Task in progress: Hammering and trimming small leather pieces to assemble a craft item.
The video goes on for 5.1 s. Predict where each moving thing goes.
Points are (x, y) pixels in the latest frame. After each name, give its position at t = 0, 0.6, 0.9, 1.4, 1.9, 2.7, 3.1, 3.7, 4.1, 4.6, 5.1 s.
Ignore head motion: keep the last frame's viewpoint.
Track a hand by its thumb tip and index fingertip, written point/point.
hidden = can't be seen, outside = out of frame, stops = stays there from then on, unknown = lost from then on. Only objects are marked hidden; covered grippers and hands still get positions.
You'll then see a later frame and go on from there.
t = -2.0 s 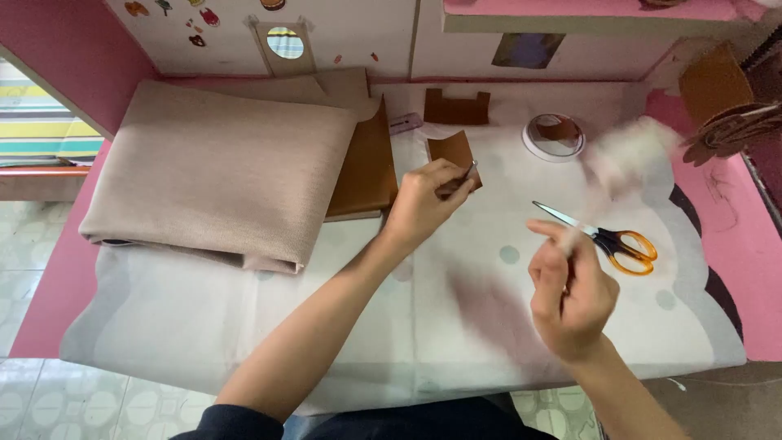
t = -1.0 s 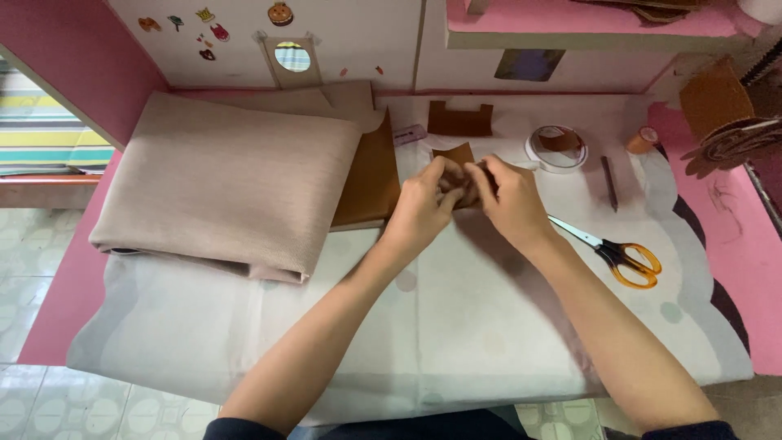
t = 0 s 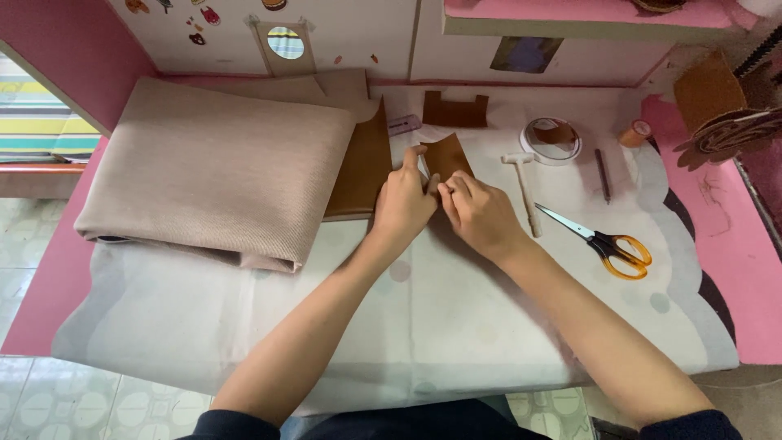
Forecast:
small white mallet: (524, 187) (524, 187) (524, 187) (524, 187) (524, 187) (524, 187) (524, 187) (524, 187) (524, 187) (533, 179) (509, 181)
metal leather punch: (447, 186) (473, 170) (495, 163) (478, 166) (477, 166) (476, 167) (475, 168) (472, 170) stops
left hand: (432, 179)/(422, 154) (443, 190)/(425, 154) (443, 194)/(427, 156) (443, 192)/(427, 157) (444, 191)/(429, 158) (442, 189)/(438, 172) (442, 188)/(437, 173) (442, 185)/(436, 172) (470, 178)/(467, 163) (465, 185)/(465, 173) (462, 187)/(460, 176)
right hand: (449, 183)/(458, 197) (477, 159)/(467, 182) (526, 130)/(499, 156) (478, 152)/(470, 174) (476, 154)/(469, 175) (471, 155)/(466, 174) (470, 153)/(463, 176) (461, 160)/(464, 180) (461, 177)/(464, 188) (550, 230)/(560, 232) (532, 223)/(547, 220)

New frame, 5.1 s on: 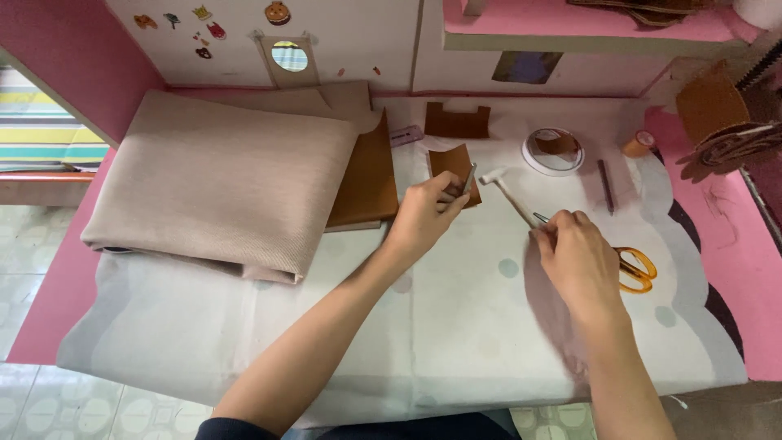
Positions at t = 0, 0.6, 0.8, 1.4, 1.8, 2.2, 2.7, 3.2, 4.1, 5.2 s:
small white mallet: (511, 199) (491, 175) (488, 179) (488, 191) (510, 182) (540, 171) (499, 190) (518, 182) (491, 205) (599, 184)
left hand: (465, 199)/(463, 189) (461, 198)/(459, 167) (460, 200)/(459, 178) (463, 200)/(469, 171) (468, 200)/(469, 188) (469, 199)/(470, 192) (471, 200)/(469, 191) (471, 201)/(466, 196) (461, 201)/(458, 202) (471, 200)/(469, 200)
right hand: (536, 235)/(551, 232) (527, 213)/(524, 203) (519, 219)/(515, 209) (507, 231)/(507, 229) (521, 235)/(527, 235) (538, 227)/(536, 223) (513, 243)/(514, 243) (527, 236)/(523, 236) (500, 254)/(498, 271) (567, 242)/(554, 232)

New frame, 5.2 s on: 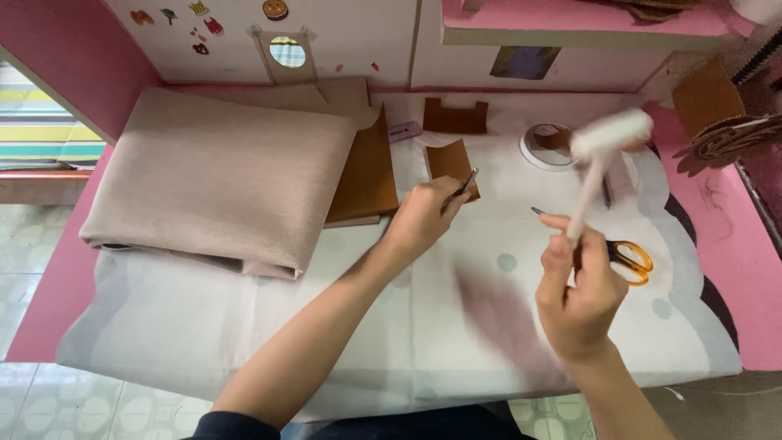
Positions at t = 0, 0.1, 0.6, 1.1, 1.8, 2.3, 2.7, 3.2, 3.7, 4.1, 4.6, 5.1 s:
small white mallet: (595, 175) (503, 187) (615, 183) (501, 191) (530, 177) (485, 203) (542, 177) (512, 195) (504, 200) (586, 202) (522, 186) hidden
left hand: (469, 195)/(467, 195) (468, 195)/(465, 193) (465, 196)/(470, 201) (463, 195)/(469, 201) (470, 197)/(467, 199) (465, 199)/(472, 196) (469, 198)/(474, 199) (467, 199)/(467, 191) (461, 202)/(462, 197) (468, 198)/(470, 190) (466, 196)/(466, 185) (458, 192)/(461, 176)
right hand: (564, 235)/(551, 226) (509, 244)/(514, 258) (573, 246)/(554, 235) (517, 250)/(504, 256) (534, 242)/(505, 247) (512, 245)/(488, 256) (550, 250)/(531, 253) (523, 252)/(523, 259) (513, 249)/(508, 265) (551, 258)/(532, 261) (544, 216)/(552, 226) (450, 171)/(450, 168)

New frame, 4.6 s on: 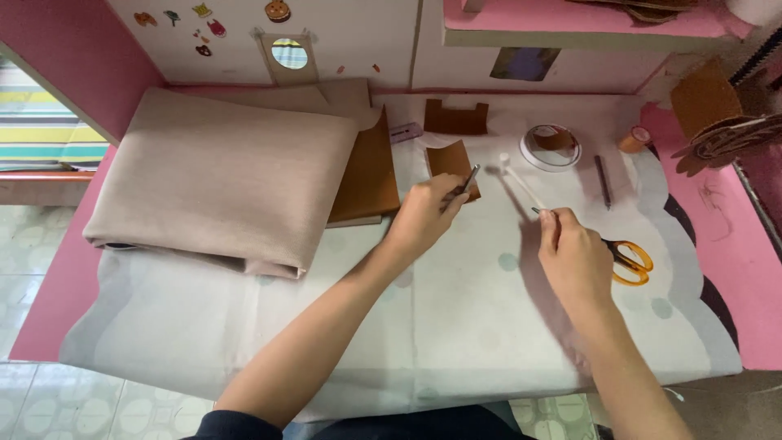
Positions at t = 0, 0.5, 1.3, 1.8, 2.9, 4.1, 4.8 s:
small white mallet: (522, 186) hidden hidden hidden (505, 194) (581, 146) (568, 171)
metal leather punch: (468, 181) (460, 175) (481, 169) (476, 174) (468, 174) (471, 180) (470, 181)
left hand: (466, 196)/(466, 185) (458, 191)/(461, 176) (447, 196)/(455, 183) (448, 197)/(454, 183) (468, 181)/(466, 165) (468, 196)/(468, 187) (472, 195)/(467, 183)
right hand: (543, 216)/(552, 226) (450, 171)/(450, 168) (476, 151)/(475, 169) (469, 159)/(472, 176) (544, 195)/(552, 195) (583, 217)/(573, 205) (540, 228)/(533, 229)

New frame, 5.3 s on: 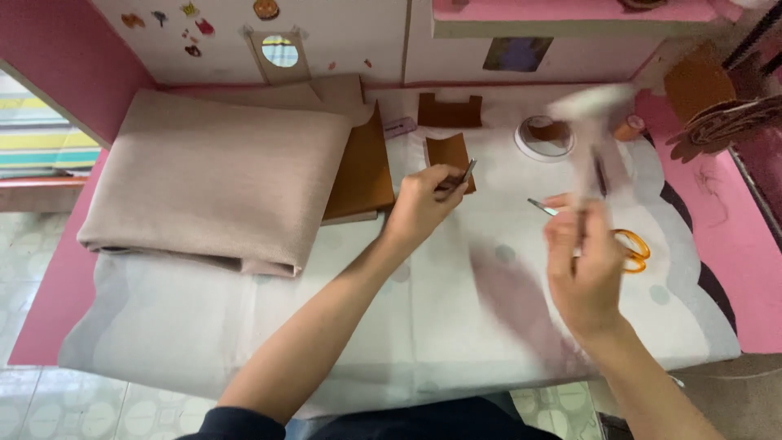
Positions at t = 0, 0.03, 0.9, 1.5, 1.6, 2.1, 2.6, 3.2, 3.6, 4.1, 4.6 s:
small white mallet: (585, 144) (620, 153) (535, 156) (550, 158) (593, 163) (551, 153) (494, 188) (497, 185) (533, 166) (486, 195) (544, 159)
right hand: (567, 213)/(551, 216) (558, 218)/(545, 221) (543, 222)/(532, 226) (546, 223)/(535, 226) (552, 219)/(543, 224) (548, 222)/(535, 219) (498, 237)/(512, 246) (504, 234)/(514, 254) (532, 243)/(517, 242) (493, 246)/(509, 268) (546, 201)/(554, 220)

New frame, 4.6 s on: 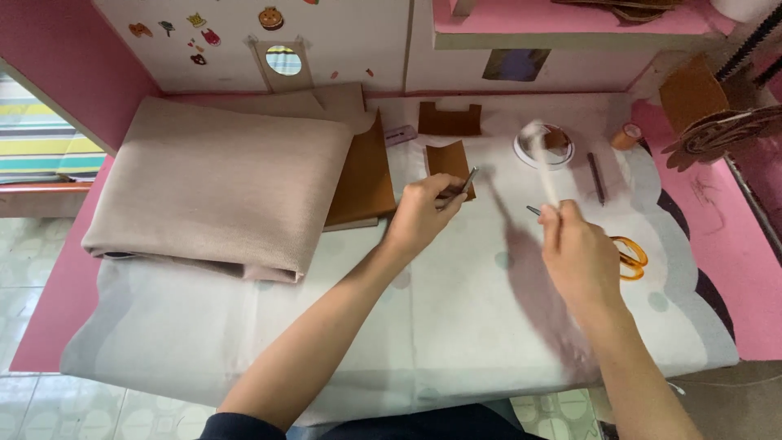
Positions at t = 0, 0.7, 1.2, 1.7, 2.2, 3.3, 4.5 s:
small white mallet: (544, 167) (529, 171) (515, 175) stops
metal leather punch: (467, 183) (472, 180) (473, 178) (474, 176) (477, 173) (478, 171) (473, 166)
left hand: (465, 197)/(466, 186) (438, 196)/(442, 151) (440, 192)/(424, 156) (447, 199)/(427, 158) (449, 197)/(431, 158) (449, 197)/(434, 158) (464, 180)/(470, 153)
right hand: (545, 209)/(554, 228) (468, 165)/(477, 186) (442, 183)/(454, 198) (474, 159)/(471, 186) (473, 157)/(471, 178) (474, 156)/(471, 176) (463, 170)/(468, 183)

